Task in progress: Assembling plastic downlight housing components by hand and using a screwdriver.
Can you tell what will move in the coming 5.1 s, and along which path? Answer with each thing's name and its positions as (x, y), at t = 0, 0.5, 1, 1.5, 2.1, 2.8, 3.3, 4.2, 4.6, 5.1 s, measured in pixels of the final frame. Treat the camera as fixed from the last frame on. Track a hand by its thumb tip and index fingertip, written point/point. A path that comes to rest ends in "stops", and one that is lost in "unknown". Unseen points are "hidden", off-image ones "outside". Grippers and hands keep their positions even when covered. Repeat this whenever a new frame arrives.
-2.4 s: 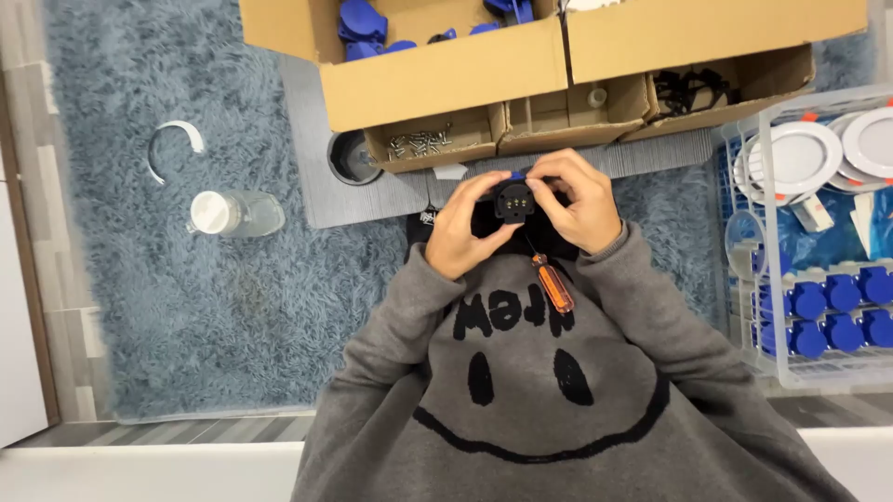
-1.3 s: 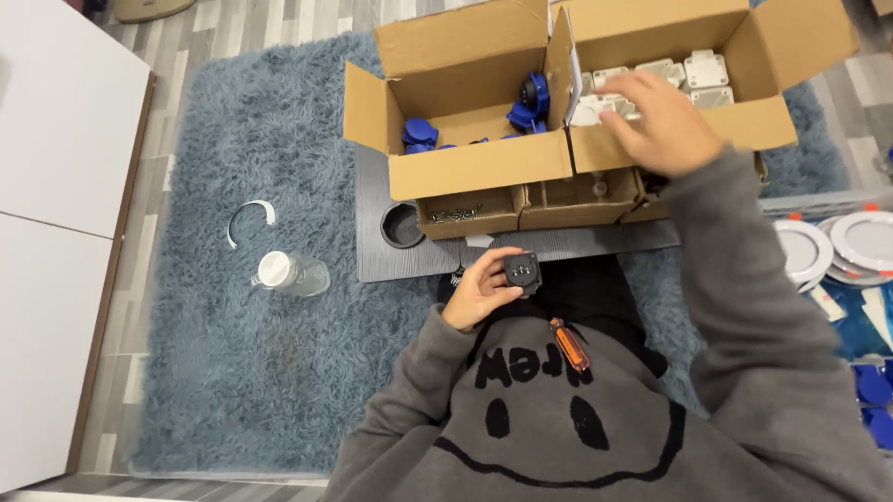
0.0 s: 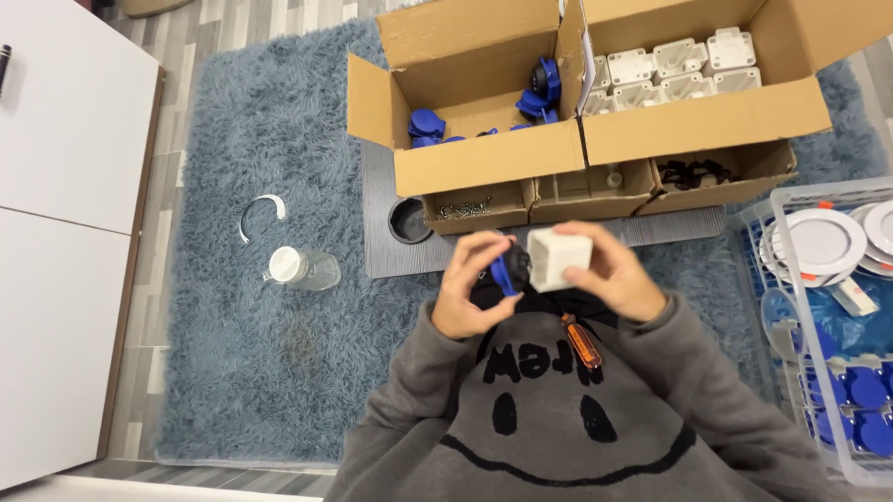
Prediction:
blue and black lidded socket: (509, 269) (524, 279) (526, 283) (526, 282) (526, 285) (525, 274) (543, 255) (540, 267) (532, 318) (519, 285)
white square plastic housing: (560, 259) (557, 269) (557, 273) (557, 274) (559, 273) (571, 259) (578, 252) (572, 258) (539, 290) (518, 259)
left hand: (524, 294)/(508, 241) (530, 301)/(522, 256) (527, 303)/(527, 259) (530, 302)/(527, 257) (532, 299)/(530, 262) (533, 292)/(525, 247) (550, 279)/(536, 231) (553, 298)/(533, 245) (539, 340)/(544, 246) (535, 302)/(515, 241)
right hand: (559, 274)/(553, 227) (558, 280)/(550, 237) (559, 284)/(551, 240) (561, 286)/(554, 245) (560, 283)/(555, 241) (583, 257)/(576, 221) (588, 243)/(568, 219) (573, 260)/(563, 222) (545, 285)/(545, 265) (559, 205)/(569, 194)

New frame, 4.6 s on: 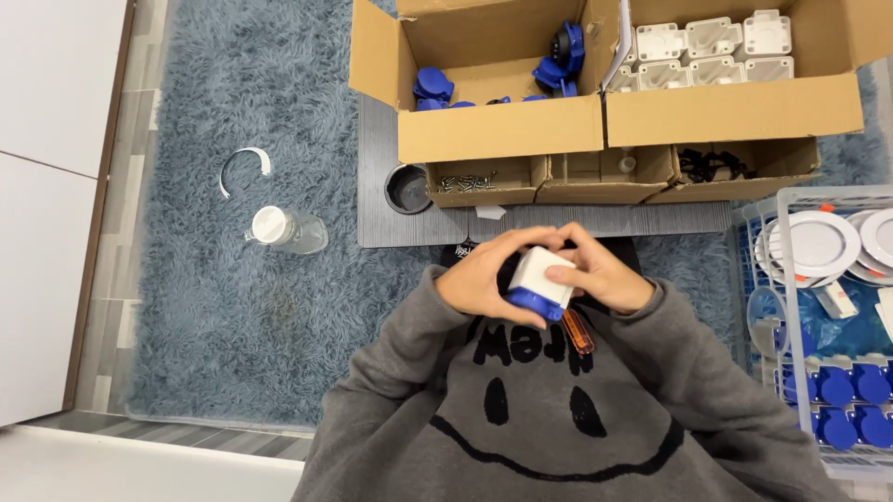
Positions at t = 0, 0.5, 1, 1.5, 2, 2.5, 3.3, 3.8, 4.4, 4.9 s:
blue and black lidded socket: (534, 303) (523, 268) (523, 257) (514, 248) (510, 250) (506, 246) (516, 255) (531, 270) (533, 271) (530, 235)
white square plastic housing: (544, 275) (525, 241) (523, 233) (513, 224) (514, 223) (514, 223) (520, 231) (529, 243) (533, 248) (508, 236)
small whitish threaded plug: hidden hidden hidden (605, 168) (549, 242) (545, 246) (550, 245) (559, 248) hidden hidden
left hand: (542, 327)/(556, 230) (539, 286)/(523, 222) (539, 273)/(521, 219) (530, 260)/(511, 212) (523, 254)/(511, 212) (510, 240)/(509, 210) (526, 248)/(518, 219) (555, 277)/(527, 228) (551, 276)/(537, 231) (545, 256)/(527, 210)
right hand: (549, 269)/(550, 248) (574, 188)/(582, 176) (559, 151)/(591, 183) (590, 172)/(596, 164) (554, 251)/(546, 235) (552, 254)/(550, 243) (551, 253)/(550, 242) (556, 244)/(556, 248) (565, 249)/(561, 274) (567, 352)/(554, 320)

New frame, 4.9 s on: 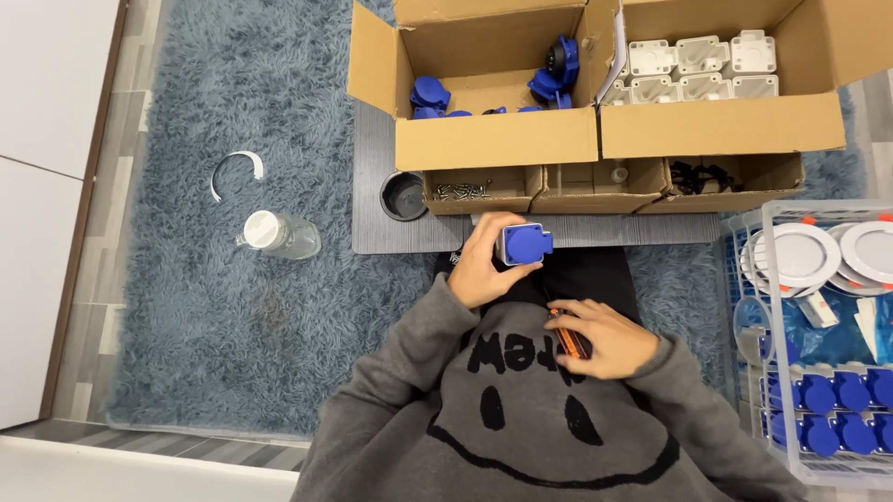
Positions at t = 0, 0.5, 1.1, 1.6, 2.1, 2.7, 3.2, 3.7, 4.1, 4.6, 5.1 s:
white square plastic housing: (505, 245) (504, 243) (505, 241) (505, 239) (518, 239) (523, 253) stops
orange-handled screwdriver: (569, 339) (613, 321) (649, 204) (549, 174) (639, 172) (677, 181) (687, 187) (711, 183) (723, 160) (687, 133) (597, 137)
small metal screw: hidden hidden hidden hidden (493, 171) (497, 183) (496, 186) (503, 204) (518, 221) (552, 211) (537, 210)
left hand: (540, 265)/(524, 220) (540, 260)/(519, 215) (536, 258)/(513, 214) (537, 253)/(514, 211) (530, 249)/(501, 210) (498, 190)/(498, 178) (499, 195)/(496, 180) (502, 215)/(500, 200) (519, 234)/(517, 223) (550, 252)/(530, 215) (551, 247)/(536, 224)
right hand: (561, 362)/(548, 329) (601, 326)/(605, 320) (662, 195)/(705, 187) (549, 181)/(577, 162) (647, 169)/(686, 162) (686, 175)/(729, 164) (689, 179)/(736, 168) (707, 193)/(758, 156) (712, 160)/(787, 105) (686, 139)/(747, 91) (605, 158)/(616, 91)

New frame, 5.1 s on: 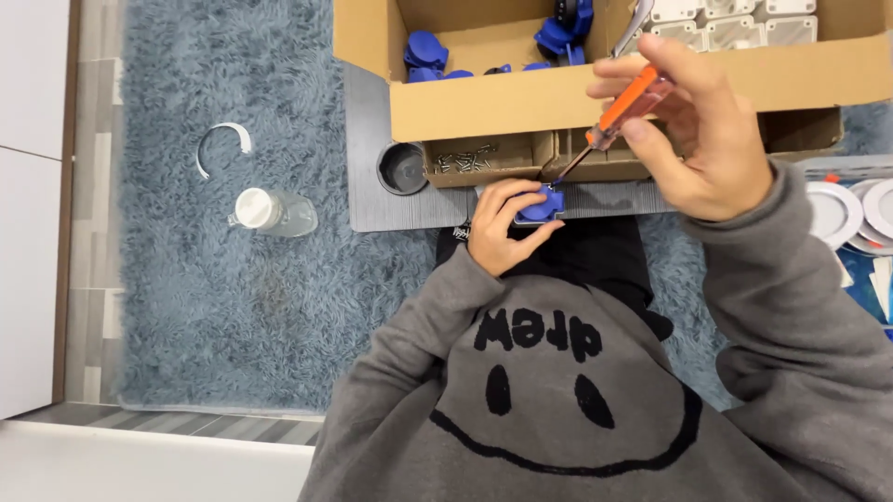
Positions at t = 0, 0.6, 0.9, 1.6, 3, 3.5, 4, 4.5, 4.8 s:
orange-handled screwdriver: (628, 103) (617, 114) (618, 119) (600, 126) (597, 129) (601, 153) (605, 143) stops
right hand: (627, 124)/(647, 44) (551, 124)/(602, 50) (614, 153)/(591, 58) (544, 145)/(577, 65) (553, 152)/(577, 89) (621, 173)/(576, 94) (546, 141)/(585, 82) (589, 181)/(574, 106) (540, 152)/(595, 89)

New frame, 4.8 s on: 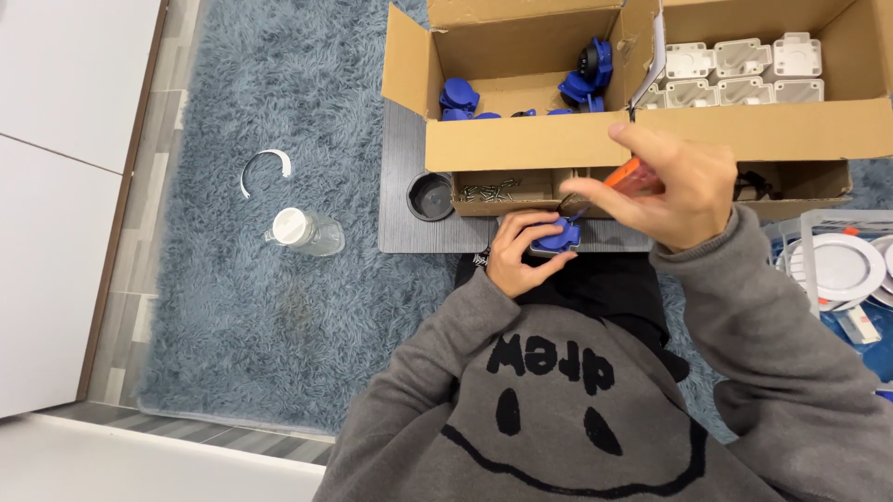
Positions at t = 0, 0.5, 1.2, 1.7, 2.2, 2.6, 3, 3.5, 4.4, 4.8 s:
right hand: (566, 181)/(619, 126) (622, 201)/(601, 143) (605, 204)/(599, 135) (622, 199)/(595, 130) (579, 178)/(605, 129) (594, 205)/(597, 140) (578, 189)/(611, 138) (595, 215)/(599, 150) (592, 188)/(611, 135) (629, 209)/(602, 158)

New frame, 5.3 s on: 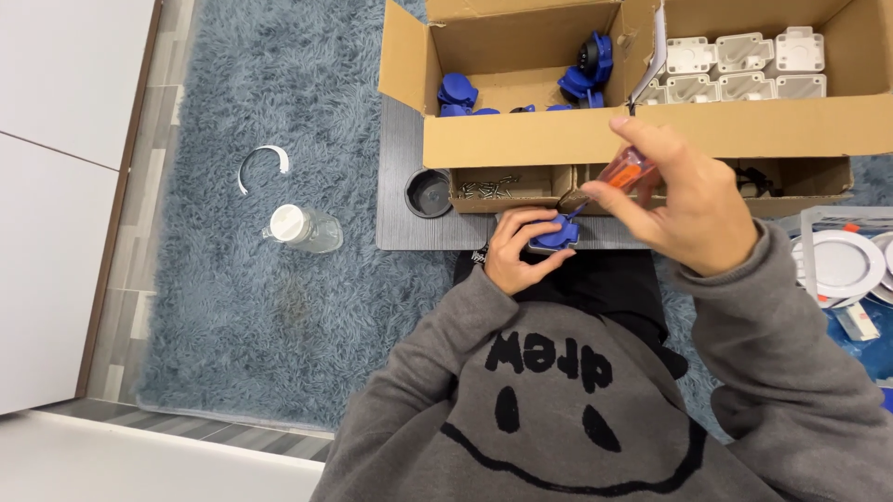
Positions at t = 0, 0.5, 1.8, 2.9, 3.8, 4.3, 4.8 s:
orange-handled screwdriver: (624, 173) (663, 161) (712, 197) (752, 260) (780, 234) (707, 211) (654, 217)
small metal screw: hidden hidden (518, 173) (540, 249) (554, 261) (562, 236) (558, 241)
left hand: (570, 251)/(558, 224) (569, 250)/(557, 224) (562, 244)/(546, 214) (534, 255)/(540, 242) (565, 278)/(561, 238) (566, 251)/(559, 221) (565, 251)/(560, 220)
right hand: (592, 190)/(624, 119) (640, 169)/(704, 135) (709, 196)/(761, 188) (744, 262)/(806, 248) (761, 238)/(875, 197) (690, 220)/(764, 178) (636, 240)/(666, 178)

